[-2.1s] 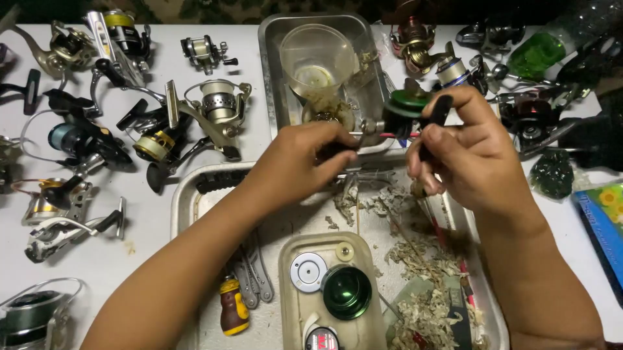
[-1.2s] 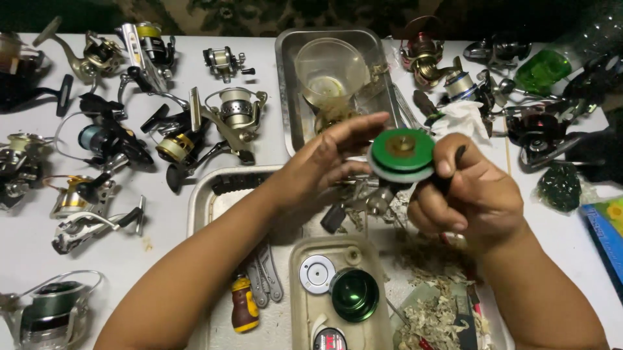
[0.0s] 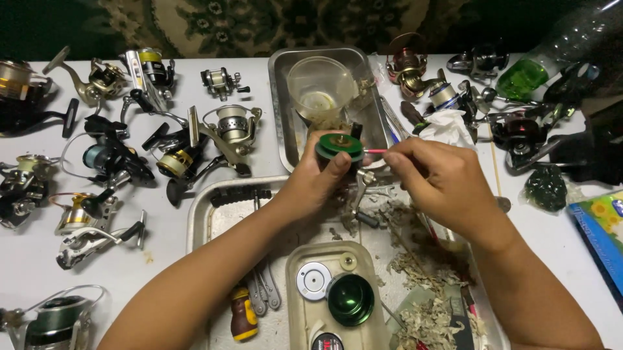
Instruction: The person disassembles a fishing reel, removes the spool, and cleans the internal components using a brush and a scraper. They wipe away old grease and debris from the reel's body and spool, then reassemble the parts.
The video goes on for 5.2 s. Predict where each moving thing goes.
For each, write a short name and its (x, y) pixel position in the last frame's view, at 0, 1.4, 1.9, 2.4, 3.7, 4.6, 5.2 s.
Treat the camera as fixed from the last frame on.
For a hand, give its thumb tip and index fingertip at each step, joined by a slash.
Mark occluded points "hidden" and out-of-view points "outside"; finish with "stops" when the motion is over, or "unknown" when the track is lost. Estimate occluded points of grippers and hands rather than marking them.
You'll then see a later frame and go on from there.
black and green fishing reel: (340, 160) (339, 163) (335, 165) (336, 164) (340, 175) (336, 169) (330, 162)
left hand: (354, 160)/(346, 142) (369, 190)/(345, 128) (365, 188)/(346, 126) (357, 171)/(345, 135) (351, 145)/(358, 165) (344, 134)/(350, 155) (336, 128)/(339, 143)
right hand: (388, 155)/(382, 159) (386, 180)/(397, 160) (390, 204)/(385, 181) (384, 166)/(384, 145) (381, 171)/(381, 162) (373, 151)/(371, 150) (373, 203)/(367, 203)

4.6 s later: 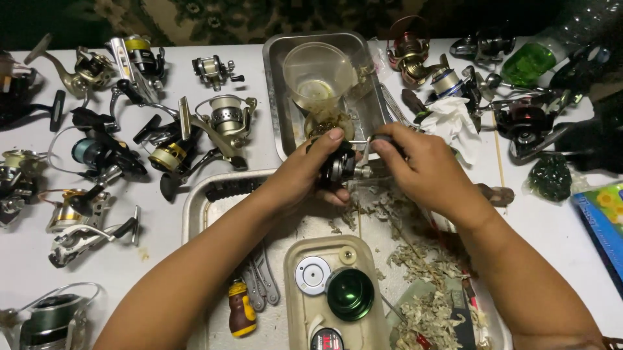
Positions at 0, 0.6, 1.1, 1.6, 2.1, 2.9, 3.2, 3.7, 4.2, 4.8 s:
black and green fishing reel: (336, 163) (330, 156) (337, 165) (338, 164) (351, 162) (331, 180) stops
left hand: (344, 128)/(350, 149) (336, 121)/(338, 136) (341, 125)/(352, 153) (344, 128)/(351, 152) (344, 125)/(364, 143) (317, 147)/(333, 143) (315, 150)/(348, 154) (312, 149)/(350, 166) (313, 152)/(332, 147) (313, 152)/(333, 148)
right hand: (375, 145)/(373, 143) (374, 199)/(368, 199) (376, 163)/(372, 153) (384, 164)/(380, 158) (388, 141)/(379, 131) (387, 193)/(382, 178) (363, 164)/(357, 144) (365, 198)/(355, 179) (378, 176)/(383, 158) (370, 234)/(369, 224)

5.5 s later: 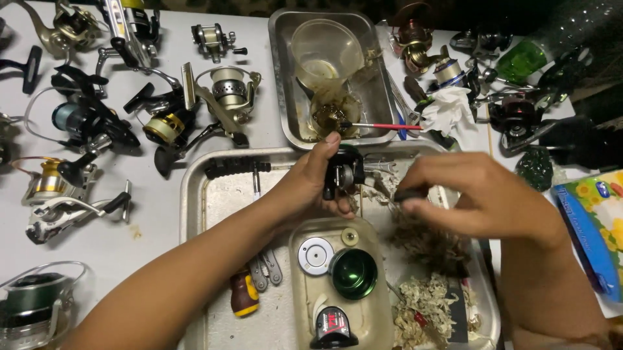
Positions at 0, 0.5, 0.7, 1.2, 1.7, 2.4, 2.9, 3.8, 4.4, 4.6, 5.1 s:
left hand: (335, 137)/(337, 136) (338, 140)/(340, 139) (340, 138)/(355, 157) (339, 133)/(356, 170) (328, 137)/(351, 166) (318, 133)/(357, 181) (319, 131)/(348, 186) stops
right hand: (411, 204)/(403, 201) (401, 220)/(399, 222) (395, 162)/(395, 153) (377, 228)/(376, 225) (395, 166)/(398, 159) (382, 171)/(384, 168) (375, 235)/(380, 231) (380, 234)/(384, 231) (373, 222)/(376, 216) (372, 222)/(378, 216) (385, 230)/(389, 226)

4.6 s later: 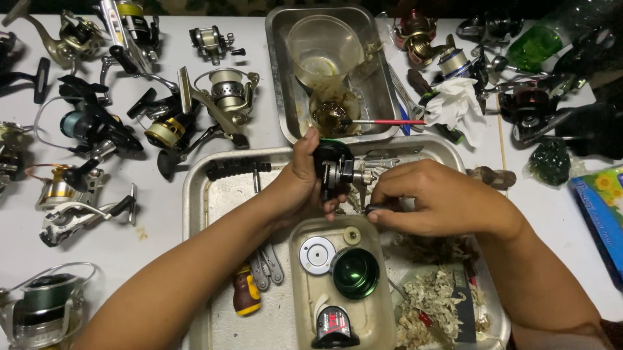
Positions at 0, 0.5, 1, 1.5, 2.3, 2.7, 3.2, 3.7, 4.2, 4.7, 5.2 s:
left hand: (313, 128)/(346, 178) (315, 129)/(347, 182) (314, 128)/(346, 187) (326, 136)/(347, 169) (309, 124)/(328, 144) (316, 136)/(329, 143) (326, 140)/(336, 149) (332, 150)/(329, 147) (332, 151)/(331, 151) (318, 139)/(328, 146) (316, 135)/(325, 139)
right hand: (370, 219)/(377, 213) (379, 228)/(386, 223) (384, 159)/(383, 156) (374, 231)/(379, 228) (365, 199)/(352, 153) (366, 174)/(356, 161) (363, 179)/(354, 174) (359, 186)/(349, 178) (361, 190)/(351, 176) (360, 186)/(356, 163) (364, 171)/(356, 161)

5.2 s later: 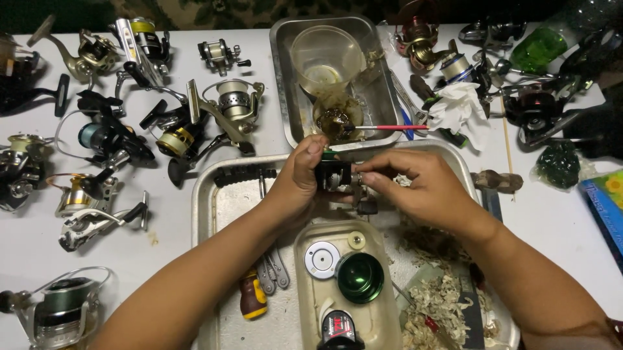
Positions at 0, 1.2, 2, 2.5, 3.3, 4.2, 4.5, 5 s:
left hand: (318, 142)/(328, 145) (319, 144)/(340, 153) (316, 145)/(337, 155) (314, 141)/(332, 151) (306, 140)/(324, 145) (304, 142)/(324, 145) (306, 139)/(326, 145) (308, 137)/(329, 143)
right hand: (364, 176)/(357, 166) (374, 164)/(372, 153) (381, 159)/(376, 144) (376, 158)/(369, 144) (361, 181)/(357, 174) (361, 183)/(356, 171) (362, 180)/(357, 169) (357, 191)/(357, 171)

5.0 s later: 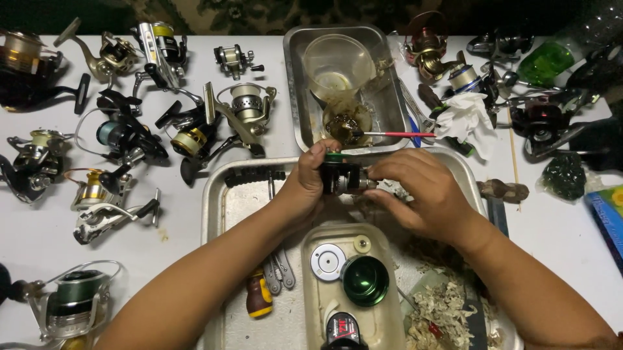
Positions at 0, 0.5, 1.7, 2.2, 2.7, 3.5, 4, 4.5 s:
black and green fishing reel: (341, 177) (339, 176) (355, 163) (360, 163) (371, 177) (374, 181) (373, 182) (355, 143)
left hand: (318, 139)/(339, 147) (317, 140)/(339, 147) (336, 137)/(362, 153) (343, 139)/(365, 154) (368, 176)/(375, 153) (364, 197)/(378, 165) (354, 189)/(374, 165) (334, 158)/(348, 129)
right hand: (366, 193)/(367, 174) (366, 191)/(367, 174) (393, 162)/(384, 159) (403, 155)/(390, 158) (391, 170)/(392, 164) (380, 196)/(383, 183) (380, 185)/(385, 172) (413, 137)/(398, 121)

